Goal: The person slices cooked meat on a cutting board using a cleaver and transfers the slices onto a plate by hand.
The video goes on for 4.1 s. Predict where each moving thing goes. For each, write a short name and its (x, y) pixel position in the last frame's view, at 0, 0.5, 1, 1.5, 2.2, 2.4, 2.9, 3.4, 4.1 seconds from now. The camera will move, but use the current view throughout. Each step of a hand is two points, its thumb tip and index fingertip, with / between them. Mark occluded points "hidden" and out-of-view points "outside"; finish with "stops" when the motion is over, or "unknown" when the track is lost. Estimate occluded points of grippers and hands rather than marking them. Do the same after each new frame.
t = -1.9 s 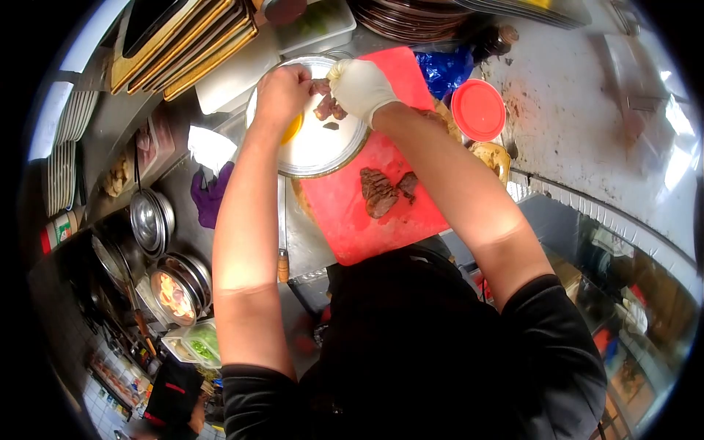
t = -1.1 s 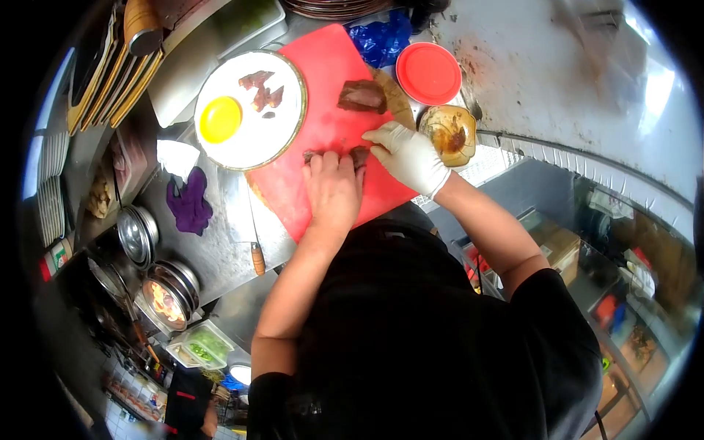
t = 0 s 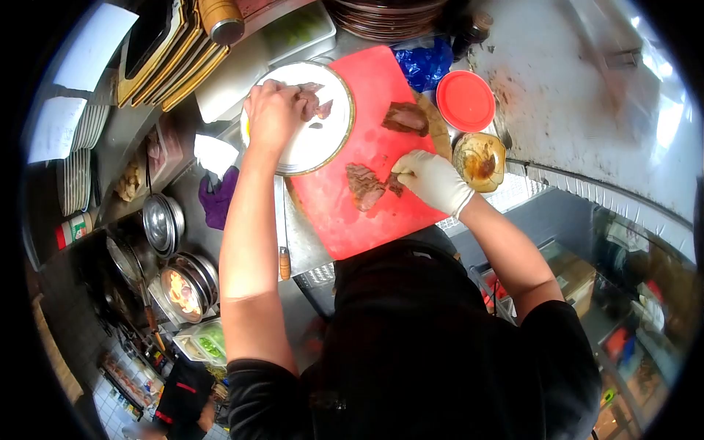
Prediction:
thick piece of cooked meat: (370, 198) (370, 198) (370, 198) (370, 198) (370, 198) (372, 199) (370, 225) stops
small slice of cooked meat: (394, 180) (313, 103) stops
thin slice of cooked meat: hidden hidden hidden hidden hidden hidden (361, 210) (357, 214) (317, 120)
left hand: (300, 103)/(297, 94) (279, 114)/(276, 99) (308, 136)/(302, 114) (311, 132)/(303, 103) (360, 208)/(349, 200) (361, 211)/(357, 204) (361, 201)/(350, 197) (348, 221)/(344, 220) (305, 130)/(305, 128)
right hand: (403, 177)/(400, 171) (319, 100)/(316, 93) (331, 82)/(326, 70) (330, 96)/(322, 74) (394, 199)/(388, 181) (390, 192)/(386, 180) (379, 178)/(369, 166) (374, 183)/(368, 170) (377, 179)/(374, 177)

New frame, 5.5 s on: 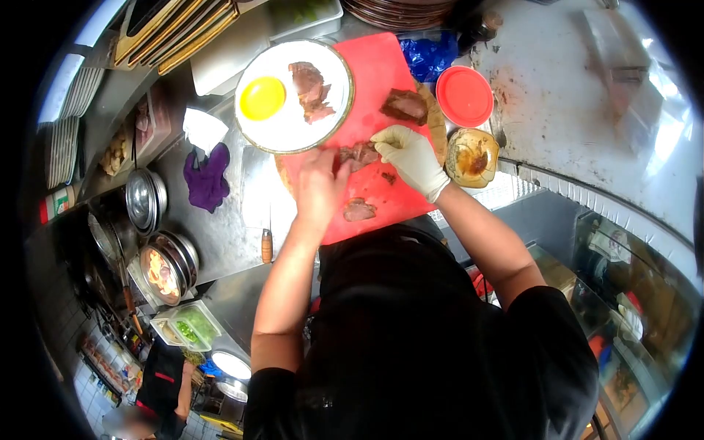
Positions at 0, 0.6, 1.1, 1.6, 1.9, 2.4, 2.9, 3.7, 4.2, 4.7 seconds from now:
thin slice of cooked meat: (361, 154) (371, 154) (300, 76) (304, 67) stops
small bunch of meat slices: (352, 161) (352, 161) (352, 161) (352, 161) (352, 161) (352, 161) (354, 160) (356, 165) (311, 93) (309, 87)
left hand: (344, 163)/(338, 151) (356, 151)/(356, 145) (290, 71)/(294, 75) (285, 61)/(287, 64) (259, 70)/(257, 65) (295, 141)/(293, 134) (345, 162)/(338, 154) (352, 167)/(347, 160) (303, 96)/(302, 92) (292, 80)/(293, 76)
right hand: (379, 147)/(374, 142) (370, 159)/(369, 130) (373, 149)/(367, 143) (325, 78)/(324, 76) (302, 66)/(304, 65) (313, 72)/(319, 63) (369, 168)/(372, 158) (367, 167)/(370, 162) (316, 98)/(320, 94) (325, 80)/(319, 77)

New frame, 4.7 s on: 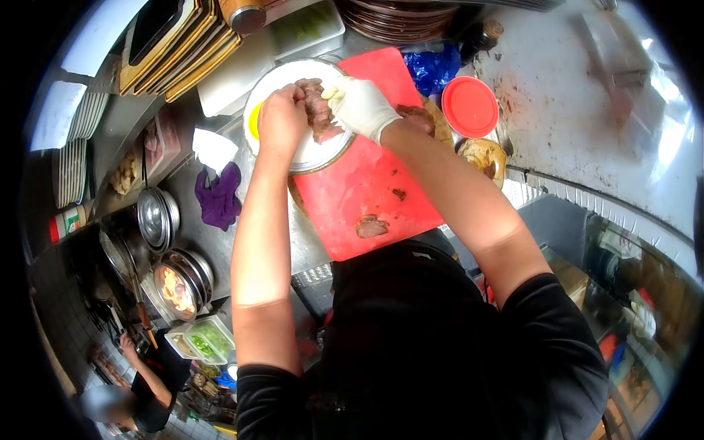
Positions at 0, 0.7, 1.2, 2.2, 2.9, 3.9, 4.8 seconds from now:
cleaver with wooden handle: (273, 218) (273, 218) (273, 218) (273, 218) (270, 211) (341, 244) (344, 242)
thick piece of cooked meat: (372, 227) (372, 227) (374, 225) (341, 146) (356, 199) stops
left hand: (299, 101)/(300, 96) (354, 221)/(346, 206) (367, 231)/(362, 227) (323, 152)/(318, 144) (291, 257)/(274, 239) (355, 281)/(319, 262) (356, 276)/(327, 255)
right hand: (332, 99)/(326, 96) (382, 212)/(380, 200) (380, 233)/(380, 216) (365, 140)/(348, 130) (376, 181)/(364, 166) (363, 231)/(358, 190) (359, 228)/(351, 191)

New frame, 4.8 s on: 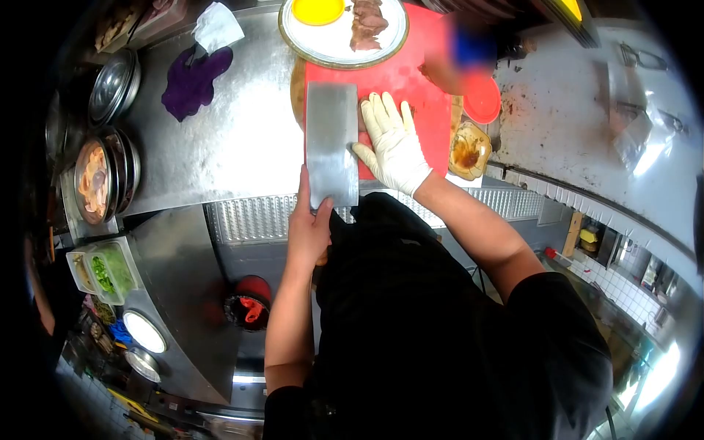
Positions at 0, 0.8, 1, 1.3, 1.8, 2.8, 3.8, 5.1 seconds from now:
right hand: (354, 147)/(366, 103) (355, 147)/(366, 103) (360, 147)/(371, 103) (361, 146)/(369, 105) (360, 147)/(368, 106) (367, 144)/(370, 105) (368, 145)/(369, 106) (381, 138)/(386, 107)

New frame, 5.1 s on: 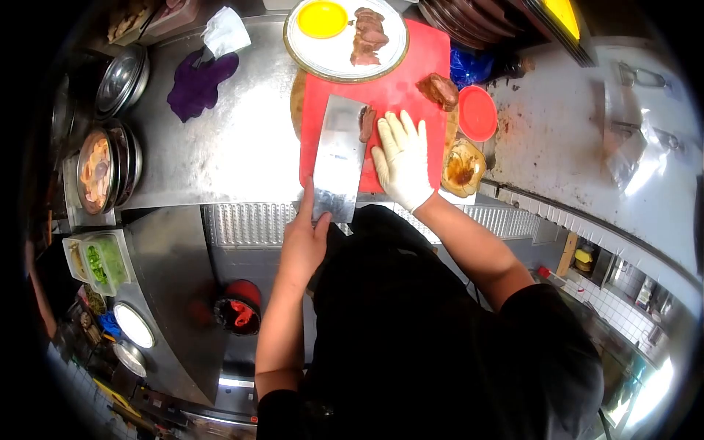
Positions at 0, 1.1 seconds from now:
cleaver with wooden handle: (339, 168) (379, 153)
thick piece of cooked meat: (367, 123) (399, 132)
left hand: (325, 217)/(305, 179) (349, 233)/(365, 174)
right hand: (375, 152)/(381, 122) (393, 133)/(401, 119)

